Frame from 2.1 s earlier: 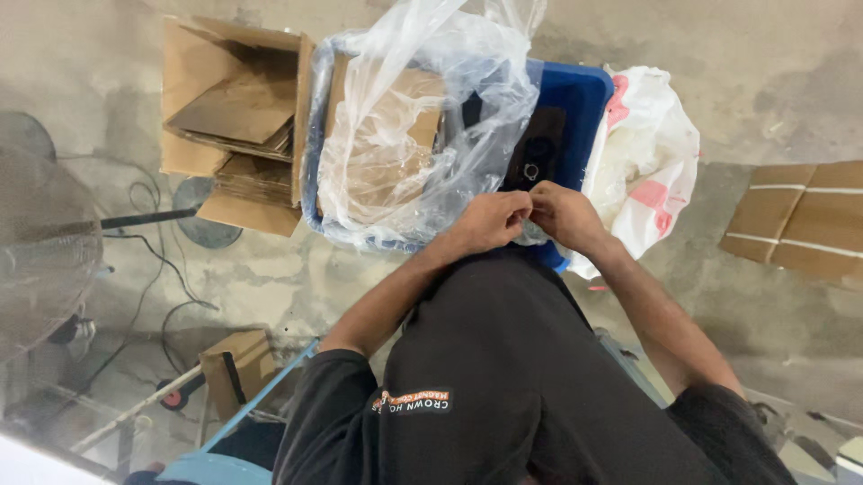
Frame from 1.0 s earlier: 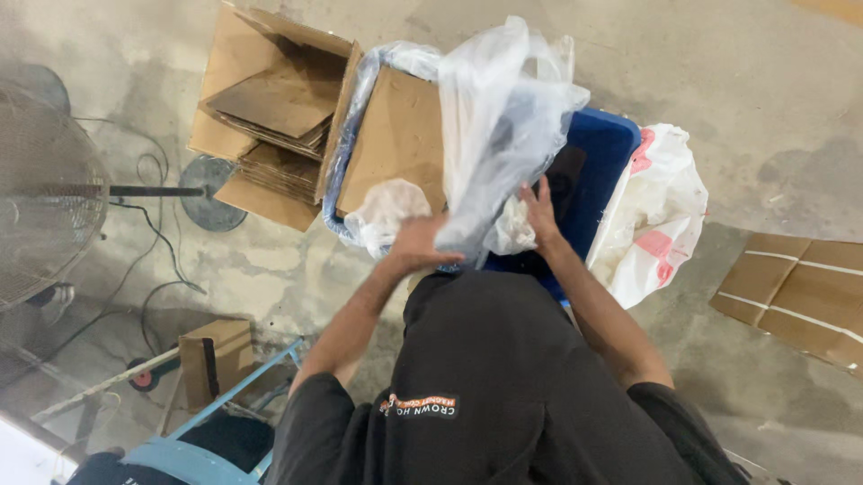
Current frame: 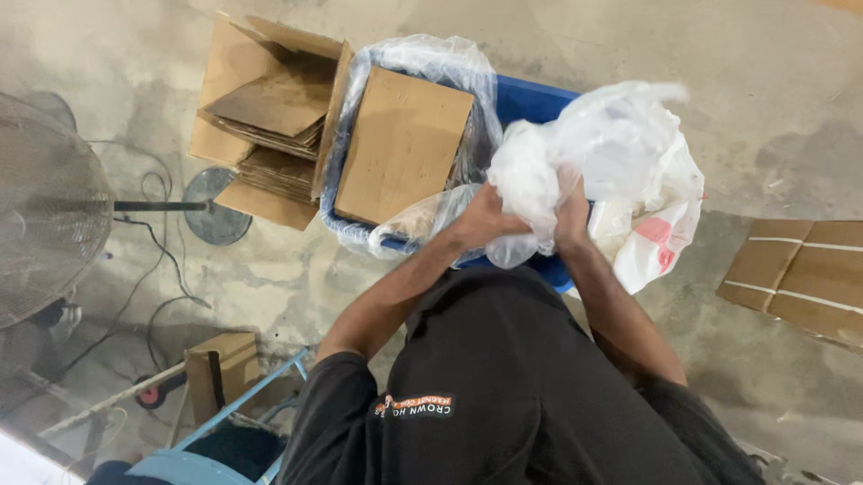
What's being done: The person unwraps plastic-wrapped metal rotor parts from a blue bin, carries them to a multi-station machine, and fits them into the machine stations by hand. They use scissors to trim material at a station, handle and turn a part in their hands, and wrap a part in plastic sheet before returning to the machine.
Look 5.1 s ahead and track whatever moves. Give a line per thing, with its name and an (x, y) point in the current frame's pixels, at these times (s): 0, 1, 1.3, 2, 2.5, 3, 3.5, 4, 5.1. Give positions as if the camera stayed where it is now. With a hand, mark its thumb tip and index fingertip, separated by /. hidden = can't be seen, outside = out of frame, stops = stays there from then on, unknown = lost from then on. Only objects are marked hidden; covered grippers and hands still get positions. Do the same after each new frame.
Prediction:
clear plastic bag: (566, 162) (510, 174) (535, 225) (629, 228) (623, 211) (623, 211) (623, 211) hidden hidden
left hand: (532, 228)/(524, 156) (498, 154)/(492, 116) (518, 218)/(535, 203) (510, 242)/(516, 213) (486, 248)/(475, 245) (481, 246)/(501, 233) (492, 237)/(497, 233) (516, 258)/(524, 257) (504, 219)/(519, 204)
right hand: (553, 183)/(539, 165) (507, 241)/(502, 218) (563, 209)/(572, 165) (643, 209)/(669, 202) (569, 270)/(560, 258) (555, 242)/(555, 244) (599, 212)/(602, 214) (523, 203)/(530, 203) (528, 152)/(548, 145)

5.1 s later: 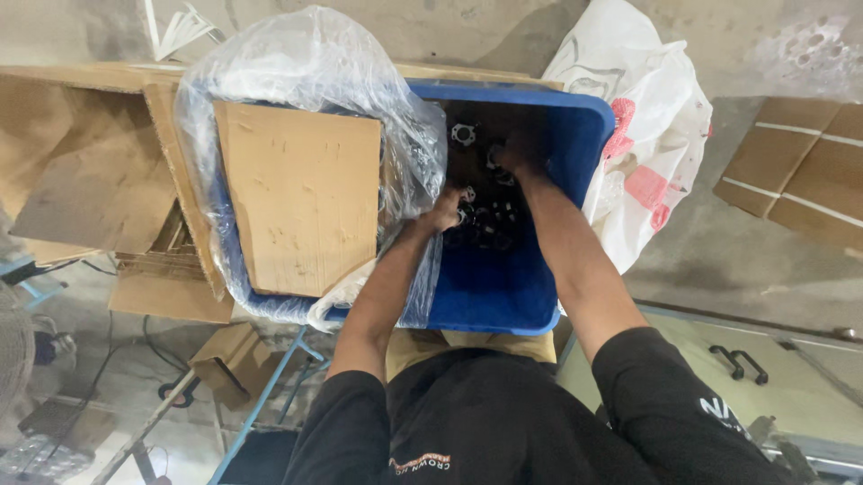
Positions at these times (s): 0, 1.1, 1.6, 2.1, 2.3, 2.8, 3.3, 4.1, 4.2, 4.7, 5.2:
black and silver rotor part: hidden hidden (516, 227) (561, 417) (491, 458) outside outside outside outside outside outside
left hand: (463, 213)/(479, 185) (464, 240)/(476, 219) (485, 344)/(503, 348) (590, 415)/(656, 453) (628, 451)/(672, 479) (593, 429)/(603, 426) outside outside outside outside outside
right hand: (477, 137)/(502, 117) (473, 197)/(476, 185) (516, 196)/(528, 166) (559, 383)/(568, 376) (486, 426)/(475, 424) outside/(490, 476) outside outside outside outside outside

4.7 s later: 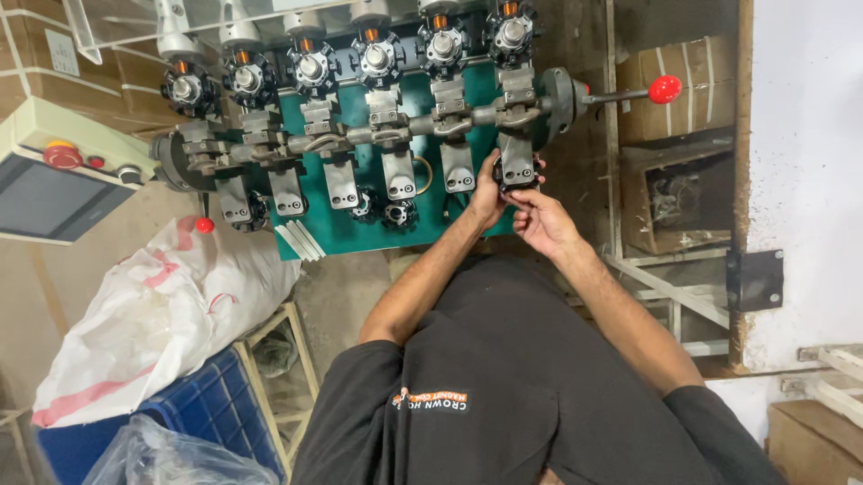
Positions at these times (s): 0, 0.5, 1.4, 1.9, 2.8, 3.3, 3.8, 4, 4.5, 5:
black and silver rotor part: (458, 199) (458, 199) (464, 178) stops
black and silver rotor part: (398, 214) (398, 214) (398, 214) (398, 214) (417, 217) (410, 182) stops
black and silver rotor part: (363, 206) (363, 206) (363, 206) (363, 206) (363, 206) (363, 206) (363, 206) (363, 206) (341, 201) (349, 196)
left hand: (498, 135)/(546, 141) (399, 210)/(405, 178) (443, 141)/(490, 144) (451, 147)/(493, 151) (403, 184)/(418, 202) (396, 146)/(437, 152) (381, 213)/(384, 177) (380, 211)/(365, 179) (330, 165)/(363, 159) (349, 159)/(391, 164)
right hand: (518, 189)/(512, 189) (473, 221)/(466, 218) (469, 189)/(462, 186) (480, 198)/(475, 192) (420, 224)/(428, 224) (417, 197)/(414, 197) (440, 224)/(434, 221) (406, 211)/(404, 214) (364, 202)/(363, 199) (378, 220)/(369, 214)

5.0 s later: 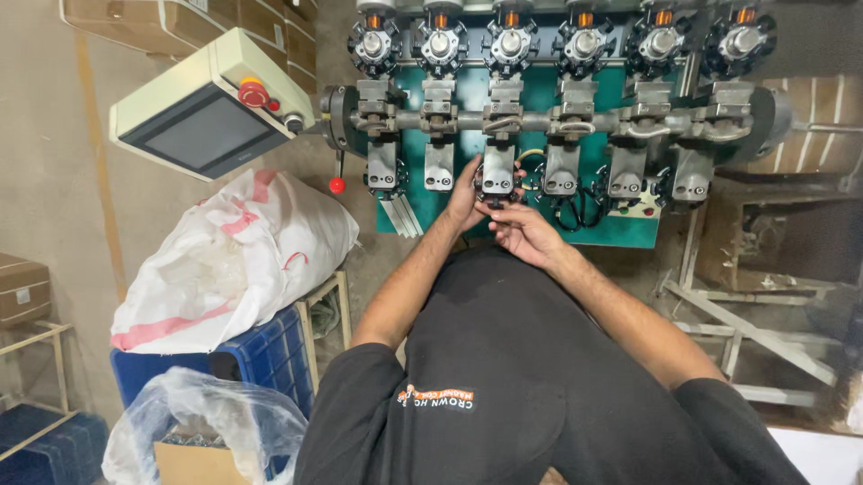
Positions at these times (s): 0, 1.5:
left hand: (484, 147)/(524, 158) (430, 164)/(467, 156)
right hand: (497, 213)/(487, 205) (449, 190)/(445, 189)

